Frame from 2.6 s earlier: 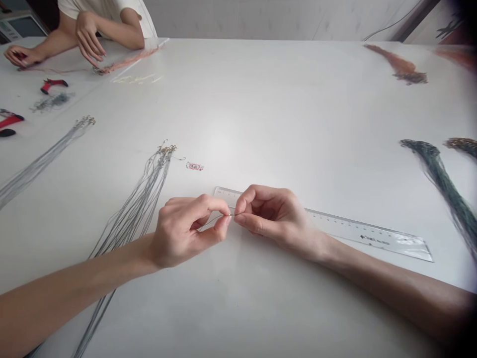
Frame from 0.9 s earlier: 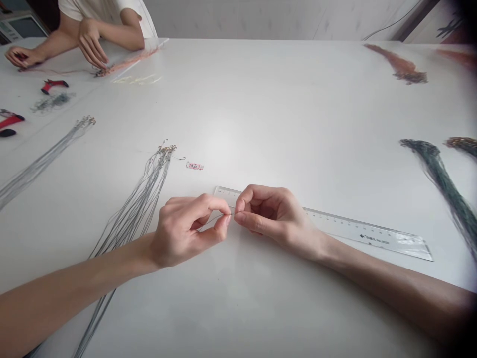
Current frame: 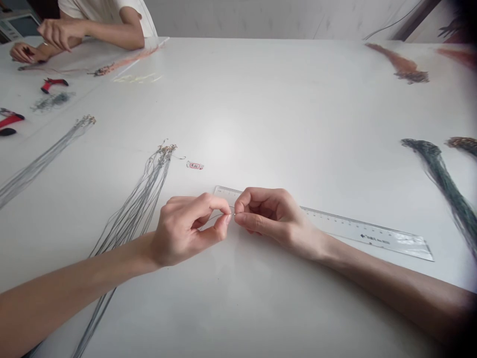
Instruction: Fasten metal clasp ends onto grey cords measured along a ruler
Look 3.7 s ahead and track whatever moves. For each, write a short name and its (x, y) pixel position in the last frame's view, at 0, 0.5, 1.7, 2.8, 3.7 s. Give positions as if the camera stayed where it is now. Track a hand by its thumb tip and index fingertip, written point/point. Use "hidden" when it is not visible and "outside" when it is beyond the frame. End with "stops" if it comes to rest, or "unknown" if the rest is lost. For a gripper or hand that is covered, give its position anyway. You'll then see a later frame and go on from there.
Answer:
right hand: (235, 215)/(242, 224) (232, 218)/(242, 221) (234, 215)/(233, 215) (234, 216)/(239, 220) (233, 210)/(238, 215)

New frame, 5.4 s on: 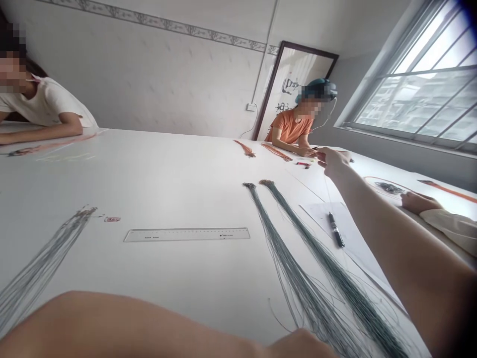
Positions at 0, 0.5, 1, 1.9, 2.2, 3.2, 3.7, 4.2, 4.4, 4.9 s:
grey cord with metal clasp end: (333, 214) (308, 233) (296, 222) hidden hidden hidden hidden hidden hidden hidden
grey cord with metal clasp end: hidden hidden hidden hidden (59, 274) (92, 259) (101, 254) (96, 248) (93, 243) (126, 214)
right hand: (320, 144)/(318, 147) (278, 171)/(279, 171) (272, 178)/(274, 179) (173, 231)/(170, 232) (172, 228)/(168, 231) unknown

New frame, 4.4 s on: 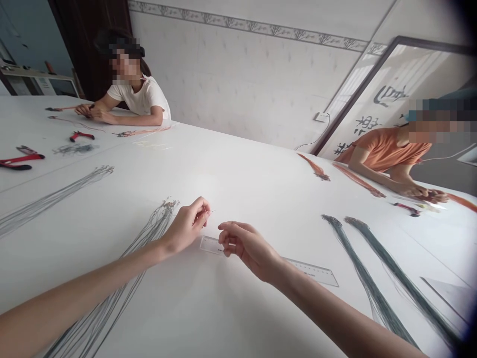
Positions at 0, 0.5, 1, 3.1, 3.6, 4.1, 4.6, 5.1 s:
grey cord with metal clasp end: (183, 241) (213, 220) (214, 217) (208, 235) stops
right hand: (221, 222)/(217, 229) (218, 215)/(217, 223) (220, 214)/(222, 223) (216, 237)/(217, 241) stops

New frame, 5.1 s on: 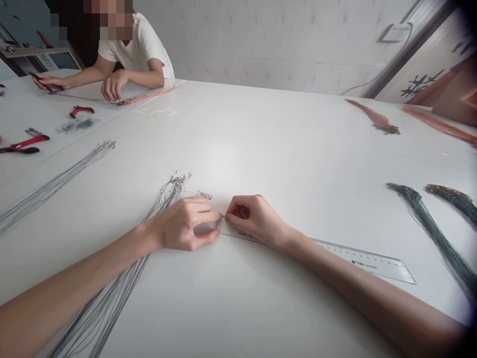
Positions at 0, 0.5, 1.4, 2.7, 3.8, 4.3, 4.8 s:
grey cord with metal clasp end: (224, 216) (224, 211) (231, 219) (236, 233) stops
left hand: (215, 227)/(217, 227) (216, 211)/(223, 209) (226, 224)/(230, 223) (229, 228)/(229, 240) (231, 231)/(233, 243) stops
right hand: (235, 218)/(235, 224) (233, 213)/(234, 218) (243, 215)/(256, 214) (242, 231)/(256, 234) stops

